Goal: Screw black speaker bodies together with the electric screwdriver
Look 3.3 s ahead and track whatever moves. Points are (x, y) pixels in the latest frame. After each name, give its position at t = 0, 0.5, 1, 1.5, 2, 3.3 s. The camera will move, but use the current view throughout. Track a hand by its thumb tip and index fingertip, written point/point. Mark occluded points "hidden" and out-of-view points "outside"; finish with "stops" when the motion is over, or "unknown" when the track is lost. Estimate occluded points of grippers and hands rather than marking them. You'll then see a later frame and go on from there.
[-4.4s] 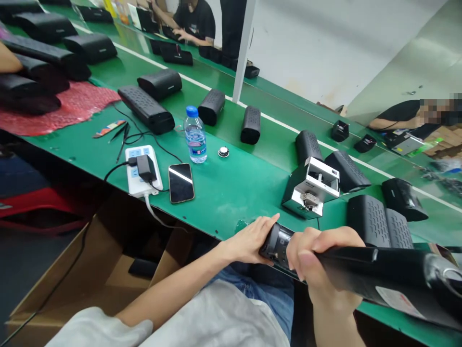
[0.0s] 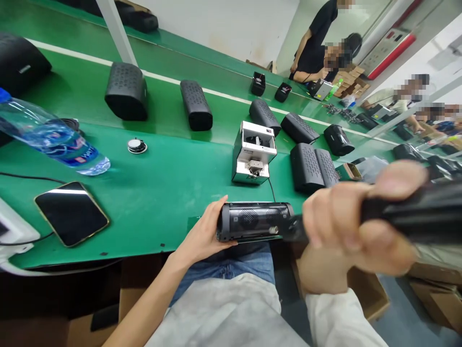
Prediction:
black electric screwdriver: (390, 216) (330, 96) (313, 91) (382, 120) hidden (340, 94)
right hand: (365, 199)/(398, 180) (304, 91)/(301, 102) (283, 89)/(289, 101) (324, 116)/(332, 121) unknown

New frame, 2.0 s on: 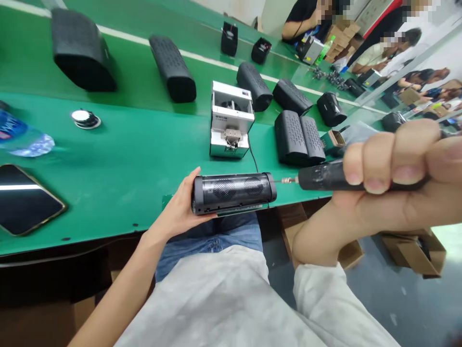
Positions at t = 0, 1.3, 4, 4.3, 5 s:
black electric screwdriver: hidden (310, 13) (438, 172) (431, 157) (408, 178)
black speaker body: (234, 193) (235, 193) hidden (219, 199) (231, 193)

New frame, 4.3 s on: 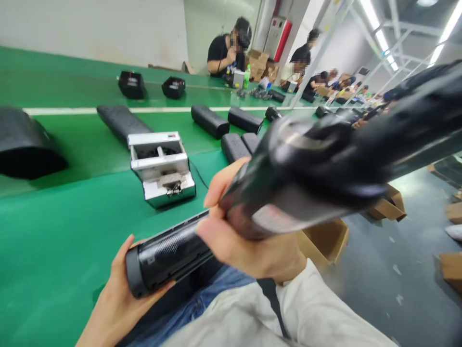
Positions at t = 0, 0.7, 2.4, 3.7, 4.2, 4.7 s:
black electric screwdriver: (289, 183) (265, 221) hidden hidden (278, 210) (266, 215)
black speaker body: (177, 253) (192, 238) (186, 239) (186, 239) (186, 238) (179, 247)
left hand: (169, 266)/(133, 229) (176, 269)/(137, 228) (171, 277)/(138, 235) (172, 274)/(128, 230) (170, 271)/(128, 230) (164, 266)/(138, 233)
right hand: (196, 231)/(222, 212) (225, 207)/(253, 210) unknown

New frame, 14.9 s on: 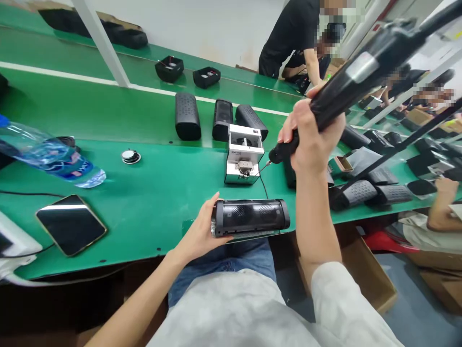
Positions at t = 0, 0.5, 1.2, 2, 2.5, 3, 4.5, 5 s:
black electric screwdriver: (339, 94) (294, 100) (292, 107) (235, 131) (216, 138) (341, 85) (285, 122) (271, 159)
black speaker body: (251, 216) (250, 218) (250, 218) (249, 220) (240, 221) (251, 219) (251, 216) (255, 219)
left hand: (228, 234)/(219, 193) (229, 235)/(220, 195) (232, 237)/(220, 194) (231, 235)/(223, 200) (229, 228)/(221, 201) (230, 234)/(224, 201) (232, 236)/(224, 199) (237, 249)/(225, 203)
right hand: (302, 99)/(309, 102) (260, 103)/(269, 112) (262, 104)/(271, 111) (184, 144)/(205, 143) (193, 166)/(210, 158) (286, 90)/(291, 93) (278, 117)/(274, 107) (243, 164)/(262, 157)

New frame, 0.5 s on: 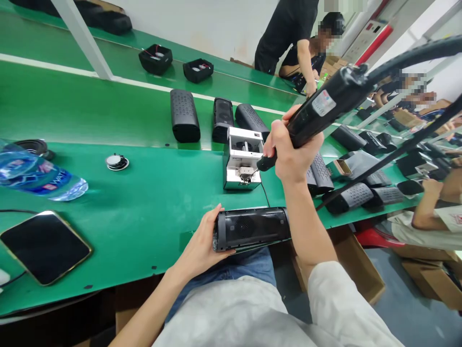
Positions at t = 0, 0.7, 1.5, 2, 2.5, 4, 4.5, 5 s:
black electric screwdriver: (318, 111) (312, 117) (249, 147) (224, 152) (391, 103) (311, 140) (287, 177) (286, 184)
black speaker body: (253, 227) (253, 228) (252, 229) (241, 230) (254, 228) (254, 225) (259, 229) (261, 230)
left hand: (231, 245)/(221, 204) (233, 247)/(220, 203) (232, 246)/(223, 209) (231, 238)/(221, 209) (232, 244)/(225, 210) (234, 246)/(225, 208) (240, 261)/(226, 212) (241, 261)/(227, 211)
right hand: (277, 113)/(284, 122) (277, 112)/(284, 119) (188, 165)/(211, 158) (198, 188)/(216, 174) (321, 105)/(316, 104) (299, 131)/(299, 122) (253, 179)/(274, 171) (256, 179)/(273, 169)

